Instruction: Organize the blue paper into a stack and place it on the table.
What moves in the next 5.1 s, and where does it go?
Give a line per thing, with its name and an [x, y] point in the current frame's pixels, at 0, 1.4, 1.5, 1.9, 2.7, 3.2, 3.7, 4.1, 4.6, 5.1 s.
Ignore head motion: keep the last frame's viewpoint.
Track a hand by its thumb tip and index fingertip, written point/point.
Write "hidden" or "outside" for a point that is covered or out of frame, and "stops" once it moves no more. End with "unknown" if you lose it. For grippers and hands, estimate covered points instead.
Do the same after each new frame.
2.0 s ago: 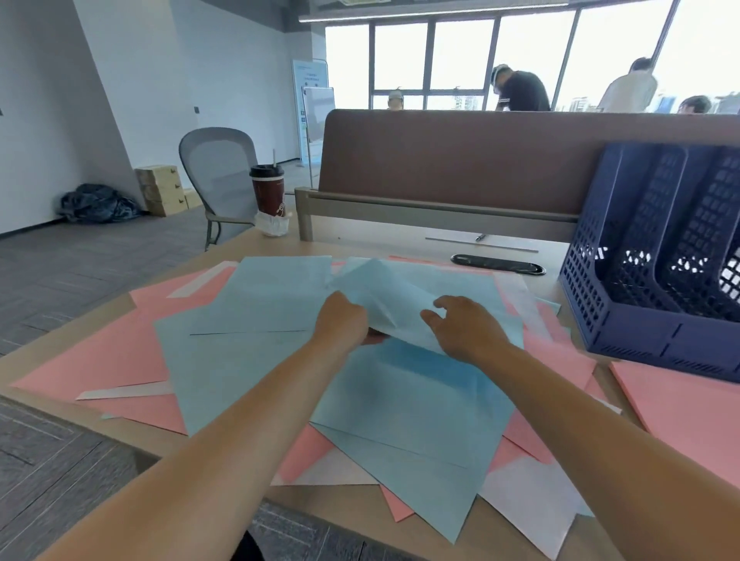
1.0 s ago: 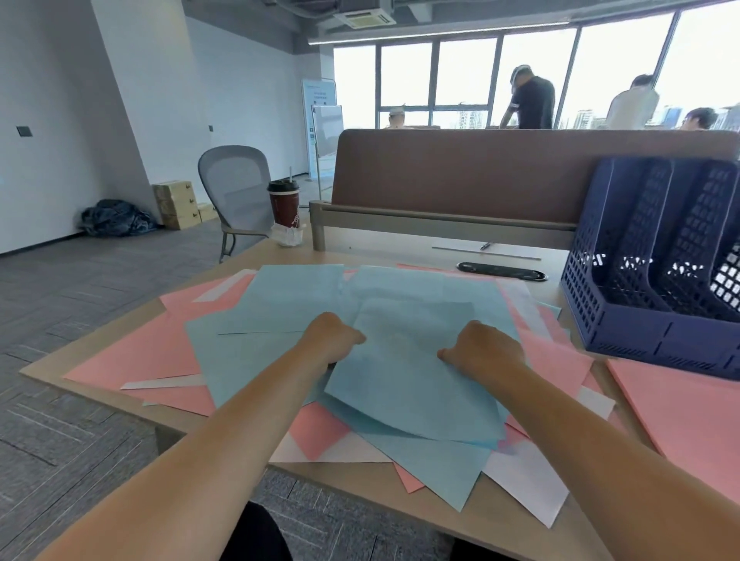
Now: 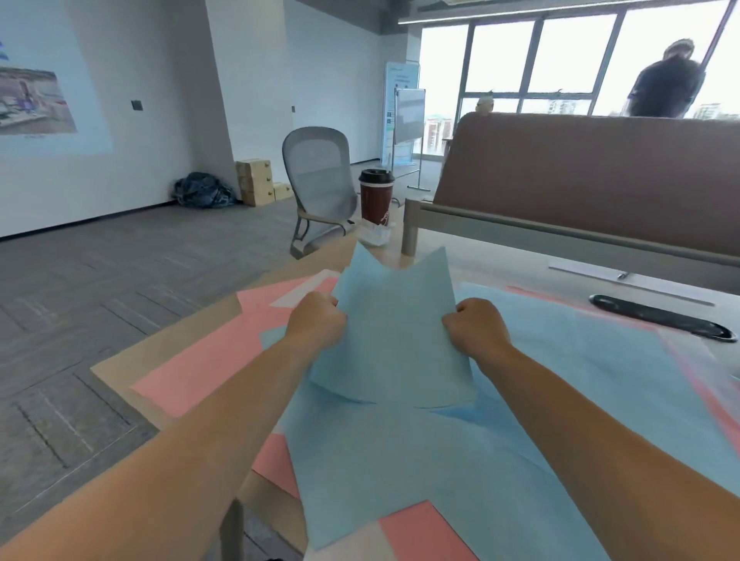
stack of blue paper: [395, 333] [374, 408] [369, 410] [380, 430] [512, 361] [513, 366] [497, 341] [457, 363] [470, 383] [472, 383]
left hand: [337, 324]/[343, 325] [309, 374]/[304, 370] [305, 372]/[300, 370] [300, 373]/[291, 378] [457, 346]/[455, 334] [447, 335]/[452, 336] [425, 322]/[436, 320] [400, 354]/[389, 337] [401, 370]/[388, 360] [412, 370]/[403, 354]
right hand: [452, 324]/[448, 331] [441, 377]/[439, 374] [431, 379]/[436, 380] [428, 377]/[439, 387] [570, 350]/[571, 359] [578, 354]/[572, 355] [557, 350]/[556, 361] [498, 371]/[531, 355] [514, 371]/[545, 371] [510, 376]/[545, 393]

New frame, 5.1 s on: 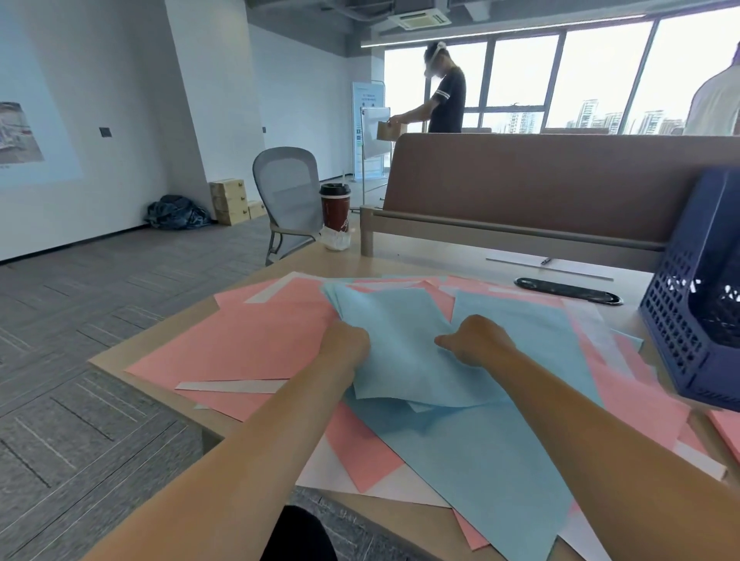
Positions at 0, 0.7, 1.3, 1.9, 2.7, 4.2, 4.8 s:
stack of blue paper: [407, 345] [490, 342] [509, 348] [484, 386] [461, 424] [483, 399] [479, 422]
left hand: [358, 336]/[353, 327] [441, 335]/[442, 331] [457, 332]/[455, 329] [426, 376]/[431, 365] [390, 411]/[393, 410] [396, 397]/[389, 385] [403, 397]/[407, 393]
right hand: [438, 338]/[463, 347] [525, 324]/[554, 344] [537, 337]/[565, 342] [545, 373]/[552, 376] [514, 387]/[527, 400] [554, 380]/[561, 392] [540, 430]/[547, 422]

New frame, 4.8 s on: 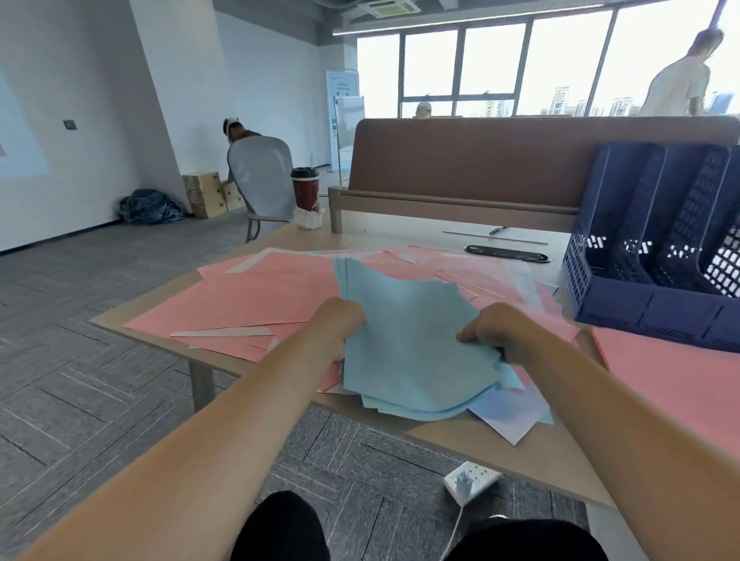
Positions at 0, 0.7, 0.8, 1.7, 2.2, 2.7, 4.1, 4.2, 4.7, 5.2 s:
stack of blue paper: [414, 342] [419, 202] [424, 233] [401, 252] [405, 244] [411, 216] [536, 242] [630, 253] outside outside
left hand: [354, 326]/[359, 324] [364, 234]/[362, 215] [367, 245]/[372, 231] [359, 257]/[362, 245] [373, 220]/[367, 211] [371, 219]/[372, 208] [468, 268]/[467, 270] [544, 278]/[546, 284] outside outside
right hand: [460, 345]/[467, 341] [466, 269]/[462, 254] [457, 278]/[457, 265] [445, 263]/[444, 255] [446, 238]/[445, 231] [448, 243]/[447, 245] [565, 287]/[561, 287] [661, 297]/[658, 296] outside outside

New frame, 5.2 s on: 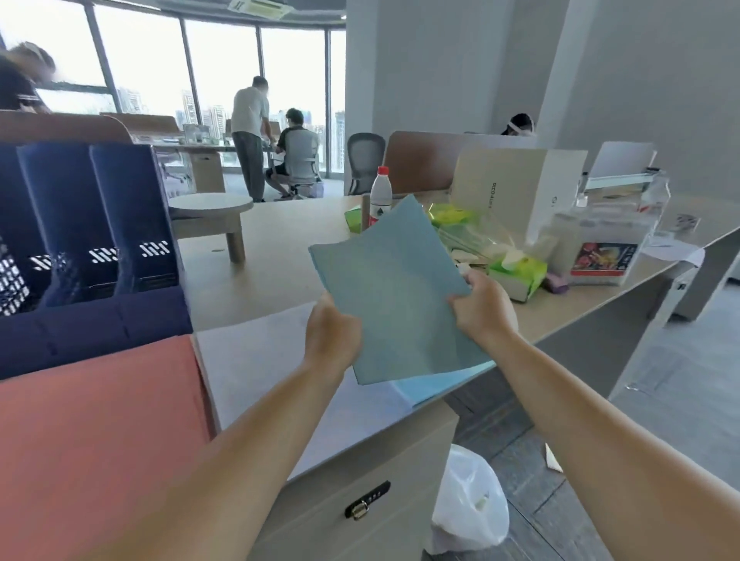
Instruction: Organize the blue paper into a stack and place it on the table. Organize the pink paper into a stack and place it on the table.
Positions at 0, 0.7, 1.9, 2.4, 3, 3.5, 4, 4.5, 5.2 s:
stack of blue paper: [395, 298] [418, 323] [435, 349] [435, 349] hidden hidden hidden hidden hidden
left hand: [349, 317]/[360, 298] [376, 333]/[365, 334] [258, 361]/[253, 338] outside outside outside outside unknown
right hand: [452, 296]/[449, 287] [451, 307]/[453, 307] [304, 336]/[312, 328] outside outside outside outside outside outside

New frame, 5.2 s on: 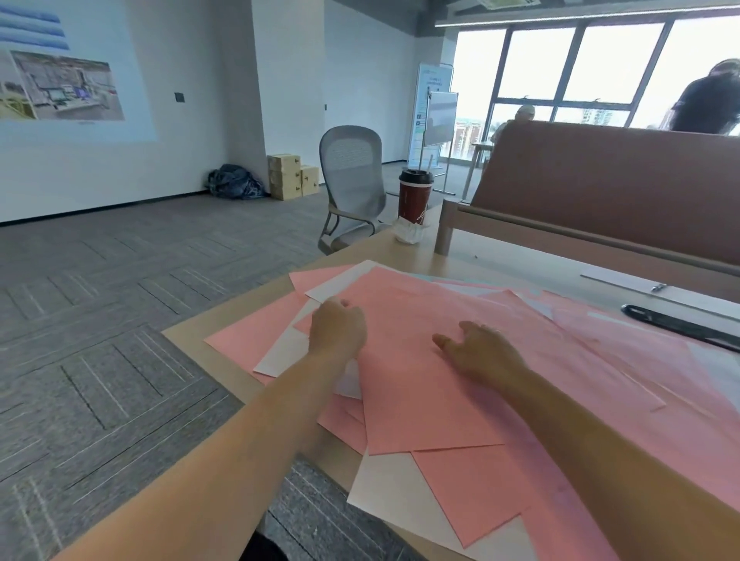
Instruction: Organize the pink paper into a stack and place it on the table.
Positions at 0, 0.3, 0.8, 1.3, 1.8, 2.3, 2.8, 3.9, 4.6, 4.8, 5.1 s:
stack of pink paper: [416, 364] [410, 365] [412, 370] [421, 376] [432, 367] [435, 368] [440, 359] [438, 390] [453, 377] [451, 375] [463, 377]
right hand: [435, 334]/[463, 325] [428, 348]/[464, 329] [471, 325]/[468, 329] [412, 309]/[430, 295] [444, 295]/[442, 296] [432, 299]/[438, 290] [445, 297]/[458, 293] [529, 373]/[522, 365] [546, 365]/[541, 356] [518, 350]/[536, 355] [527, 347]/[556, 336]

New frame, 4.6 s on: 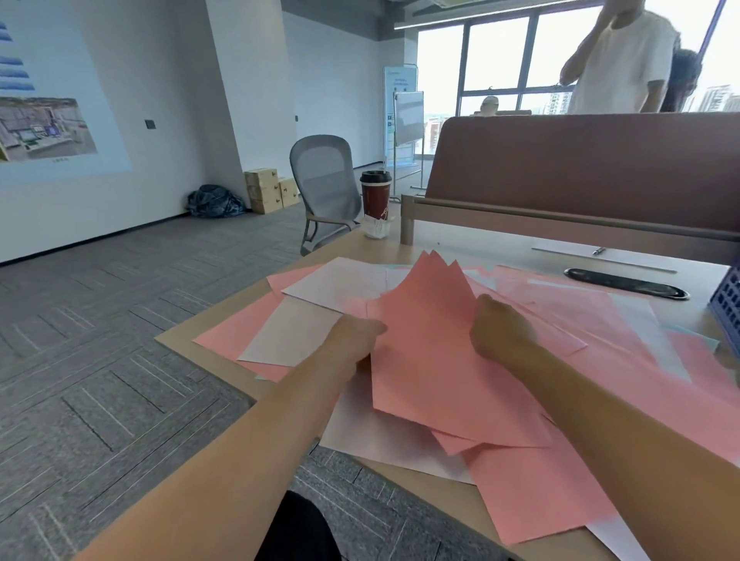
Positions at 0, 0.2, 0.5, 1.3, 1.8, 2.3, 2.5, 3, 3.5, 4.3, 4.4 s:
stack of pink paper: [437, 359] [436, 357] [452, 358] [478, 361] [461, 348] [461, 357] [463, 358] [472, 363] [515, 379] [518, 350] [523, 350]
left hand: [392, 328]/[380, 331] [375, 333]/[368, 323] [398, 334]/[377, 322] [413, 334]/[407, 313] [406, 321]/[393, 302] [397, 333]/[380, 312] [405, 330]/[392, 315] [414, 332]/[376, 289] [447, 342]/[446, 327] [448, 321]/[447, 309] [455, 323]/[453, 313]
right hand: [487, 324]/[483, 317] [464, 315]/[482, 318] [470, 310]/[497, 299] [526, 334]/[534, 338] [504, 312]/[526, 327] [506, 322]/[539, 328] [487, 327]/[516, 326] [481, 317]/[512, 313] [596, 361]/[593, 353] [632, 339]/[629, 343] [630, 338]/[626, 345]

